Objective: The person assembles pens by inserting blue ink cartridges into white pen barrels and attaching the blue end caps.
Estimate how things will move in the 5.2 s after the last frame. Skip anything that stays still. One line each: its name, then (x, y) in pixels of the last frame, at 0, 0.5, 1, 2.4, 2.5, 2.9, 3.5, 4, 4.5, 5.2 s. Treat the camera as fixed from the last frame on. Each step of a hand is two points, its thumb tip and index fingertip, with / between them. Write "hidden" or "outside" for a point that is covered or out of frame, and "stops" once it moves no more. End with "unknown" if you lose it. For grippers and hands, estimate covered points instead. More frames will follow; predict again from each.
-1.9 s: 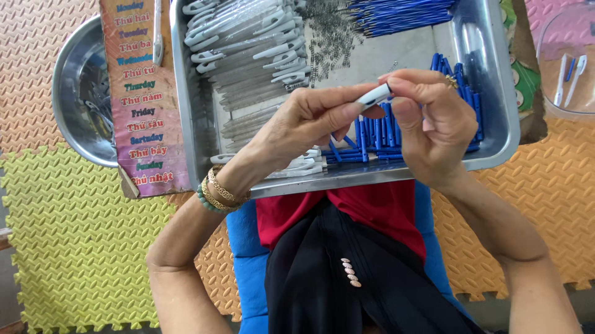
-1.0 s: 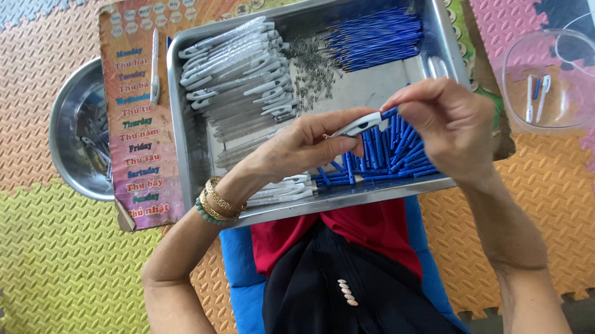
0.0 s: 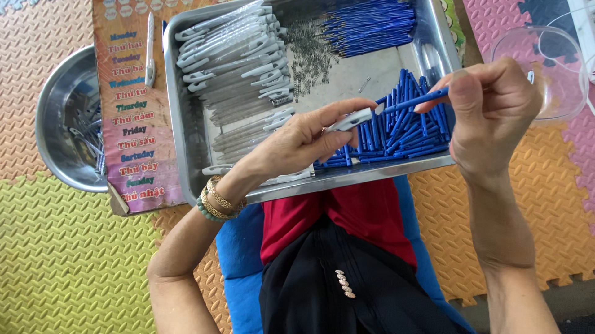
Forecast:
white and clear pen barrel: (346, 122) (348, 129) (355, 127) (356, 134) (355, 134) (351, 131) (350, 131) (351, 131) (336, 125) (410, 66)
blue pen end cap: (418, 100) (395, 111) (402, 113) (397, 121) (396, 120) (382, 121) (376, 120) (376, 120) (360, 104) hidden
left hand: (350, 139)/(371, 104) (347, 139)/(366, 113) (359, 139)/(378, 112) (351, 145)/(374, 119) (356, 146)/(380, 119) (353, 142)/(376, 117) (355, 144)/(377, 113) (359, 144)/(372, 118) (343, 124)/(361, 121) (411, 77)/(416, 55)
right hand: (458, 75)/(457, 86) (413, 99)/(412, 90) (417, 102)/(431, 101) (406, 115)/(411, 103) (405, 115)/(410, 101) (393, 115)/(398, 98) (383, 118)/(393, 103) (372, 123)/(373, 115) (420, 116)/(409, 98) (453, 120)/(481, 78)

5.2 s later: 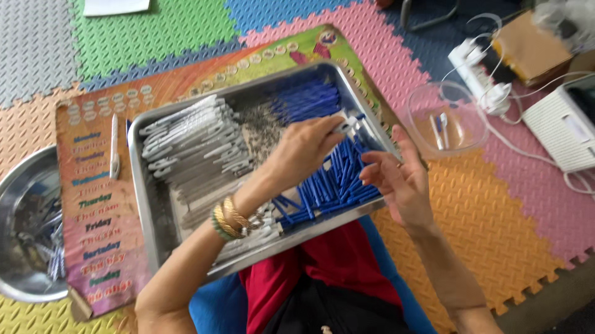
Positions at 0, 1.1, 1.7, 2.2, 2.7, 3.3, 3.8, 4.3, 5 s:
white and clear pen barrel: (342, 128) (279, 137) (295, 122) (301, 131) (129, 95) (17, 219) (14, 234) (13, 214) hidden
blue pen end cap: hidden (242, 96) (269, 82) (279, 88) (114, 66) (40, 171) (9, 215) hidden hidden
left hand: (344, 135)/(345, 120) (279, 126)/(262, 99) (303, 118)/(268, 64) (311, 128)/(283, 74) (154, 138)/(148, 102) (40, 227)/(41, 216) (26, 243)/(28, 235) (21, 219)/outside (248, 153)/(255, 145)
right hand: (386, 162)/(397, 129) (315, 199)/(320, 173) (314, 204)/(313, 169) (320, 196)/(321, 171) (332, 187)/(326, 168) (368, 162)/(358, 153) (352, 179)/(345, 169) (345, 177)/(339, 171) (302, 144)/(292, 131)

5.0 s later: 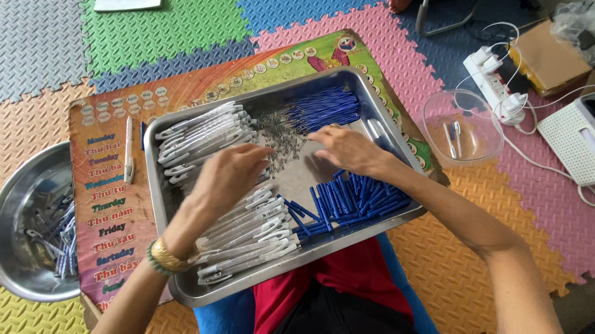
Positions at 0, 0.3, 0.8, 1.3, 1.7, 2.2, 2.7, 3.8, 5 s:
white and clear pen barrel: hidden hidden hidden hidden hidden (237, 145) (279, 149) (283, 129) (274, 143)
thin blue ink cartridge: hidden hidden hidden hidden hidden hidden (327, 132) (331, 145) (310, 122)
left hand: (265, 164)/(273, 156) (257, 160)/(264, 153) (258, 164)/(260, 157) (248, 161)/(249, 153) (246, 172)/(241, 182) (250, 143)/(242, 121) (286, 153)/(288, 147) (303, 119)/(304, 115) (304, 133)/(303, 126)
right hand: (319, 154)/(308, 140) (299, 175)/(290, 161) (313, 157)/(309, 157) (291, 156)/(290, 148) (308, 145)/(302, 133) (330, 129)/(331, 121) (340, 132)/(334, 121) (342, 156)/(339, 148) (317, 135)/(318, 127)

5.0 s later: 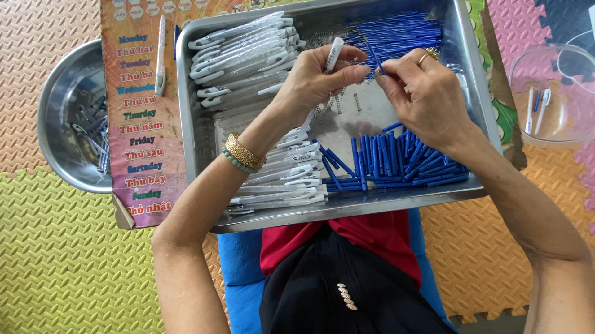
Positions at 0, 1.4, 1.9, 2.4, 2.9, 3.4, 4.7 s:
white and clear pen barrel: (324, 79) (321, 81) (324, 86) (346, 90) (354, 104) (329, 85) (361, 120)
thin blue ink cartridge: (376, 58) (373, 82) (374, 82) (390, 82) (377, 103) hidden hidden
small metal spring: hidden (358, 66) (364, 68) (372, 81) hidden hidden hidden
left hand: (366, 72)/(365, 63) (348, 48)/(358, 32) (357, 65)/(367, 48) (353, 98)/(360, 83) (344, 107)/(355, 99) (345, 89)/(344, 65) (363, 133)/(381, 104)
right hand: (380, 78)/(384, 67) (380, 101)/(380, 87) (379, 101)/(378, 88) (404, 84)/(401, 75) (411, 85)/(396, 86) (378, 166)/(369, 155) (406, 112)/(405, 91)

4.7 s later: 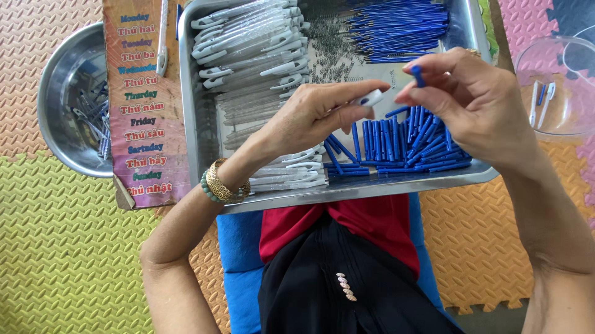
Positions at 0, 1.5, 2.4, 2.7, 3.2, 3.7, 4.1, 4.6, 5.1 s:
white and clear pen barrel: (364, 101) (355, 117) (358, 114) (361, 109) (354, 107) (349, 109) (352, 111) (366, 110) (367, 111)
blue pen end cap: (417, 76) (426, 71) (420, 61) (435, 51) (429, 52) (415, 56) (416, 64) (420, 77) (420, 81)
left hand: (366, 114)/(385, 85) (367, 104)/(396, 96) (367, 98)/(397, 96) (370, 95)/(401, 87) (360, 95)/(393, 69) (352, 97)/(386, 69) (355, 101)/(392, 73) (367, 110)/(398, 85) (368, 111)/(397, 92)
right hand: (409, 93)/(409, 71) (429, 55)/(429, 53) (416, 46)/(416, 36) (439, 21)/(452, 33) (441, 32)/(456, 34) (431, 39)/(433, 26) (415, 48)/(444, 34) (409, 62)/(448, 57) (425, 60)/(445, 57)

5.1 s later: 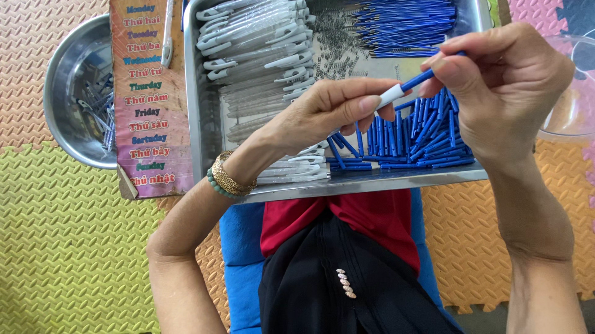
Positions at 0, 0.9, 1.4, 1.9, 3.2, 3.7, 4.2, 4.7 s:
white and clear pen barrel: (374, 105) (364, 104) (366, 103) (354, 108) (360, 115) (362, 117) (362, 111) (363, 110)
blue pen end cap: (428, 74) (402, 72) (409, 76) (414, 74) (436, 70) (431, 74) (426, 72) (427, 64)
left hand: (374, 104)/(404, 86) (371, 88)/(403, 79) (375, 89)/(389, 121) (356, 104)/(394, 82) (367, 105)/(406, 77) (374, 118)/(407, 105) (369, 106)/(403, 93) (373, 100)/(406, 87)
right hand: (434, 53)/(454, 51) (408, 80)/(413, 71) (401, 84)/(400, 69) (447, 47)/(444, 50) (475, 53)/(463, 26) (458, 43)/(468, 42) (446, 45)/(454, 43) (426, 58)/(460, 37)

